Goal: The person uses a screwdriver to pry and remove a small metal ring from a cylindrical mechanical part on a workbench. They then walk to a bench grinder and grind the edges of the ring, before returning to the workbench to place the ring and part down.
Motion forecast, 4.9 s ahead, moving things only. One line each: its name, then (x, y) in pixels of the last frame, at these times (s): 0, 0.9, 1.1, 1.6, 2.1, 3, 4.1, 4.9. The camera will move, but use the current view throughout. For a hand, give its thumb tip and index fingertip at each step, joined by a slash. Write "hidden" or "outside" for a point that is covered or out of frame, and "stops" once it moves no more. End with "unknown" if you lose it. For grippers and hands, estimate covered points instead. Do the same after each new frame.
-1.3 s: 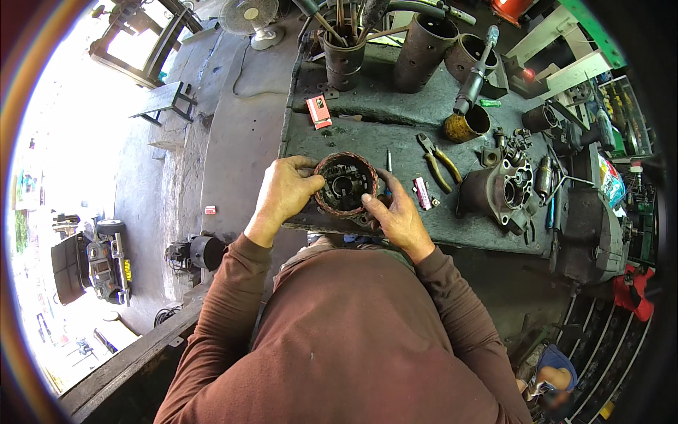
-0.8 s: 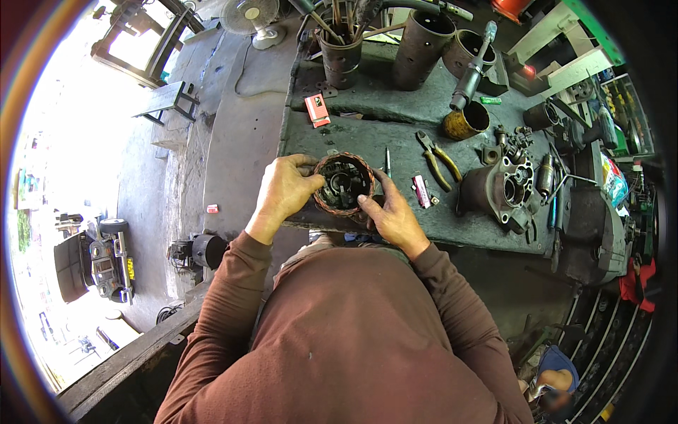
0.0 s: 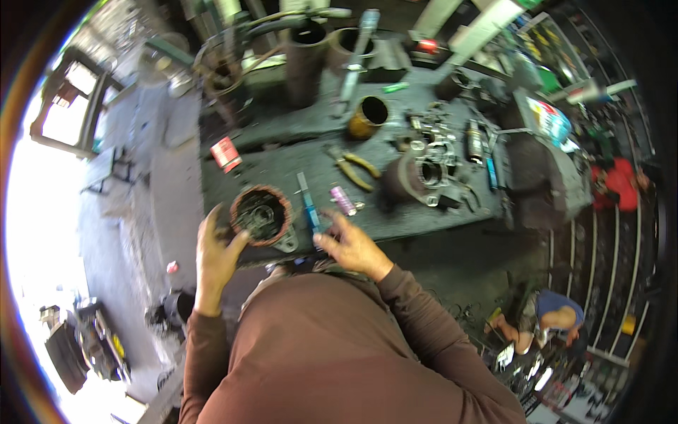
dark long-nose pliers: (469, 195) (488, 207) (465, 217) (366, 259) (442, 282) (505, 315) (492, 308) (535, 296)
left hand: (244, 235)/(220, 208) (258, 239)/(218, 210) (268, 258)/(217, 212) (252, 247)/(214, 203) (377, 259)/(384, 236) (528, 286)/(532, 279) (463, 264)/(456, 255) (501, 258)/(494, 249)
right hand: (318, 240)/(326, 212) (490, 197)/(485, 199) (462, 224)/(455, 220) (378, 266)/(362, 265) (422, 291)/(417, 295) (484, 319)/(478, 323) (479, 312)/(474, 317) (518, 301)/(514, 305)

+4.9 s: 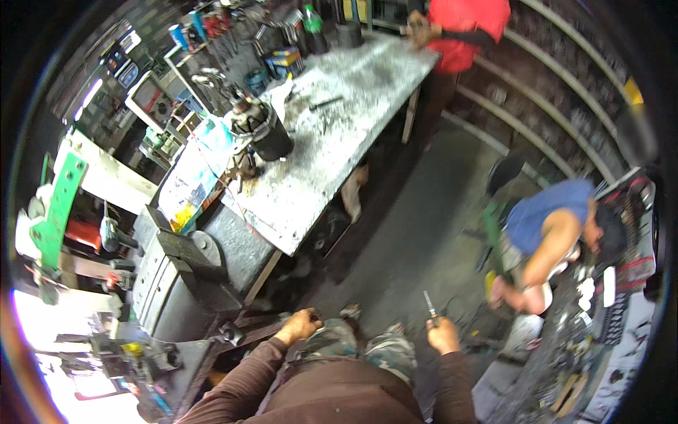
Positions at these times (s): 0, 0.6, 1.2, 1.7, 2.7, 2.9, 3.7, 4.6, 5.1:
dark long-nose pliers: (432, 311) (643, 265) hidden hidden hidden hidden (260, 412) outside outside
blue cloth rag: (212, 403) (212, 403) (212, 403) (212, 403) (212, 403) (212, 403) (222, 397) outside outside
right hand: (428, 322)/(434, 325) (622, 296)/(611, 285) unknown

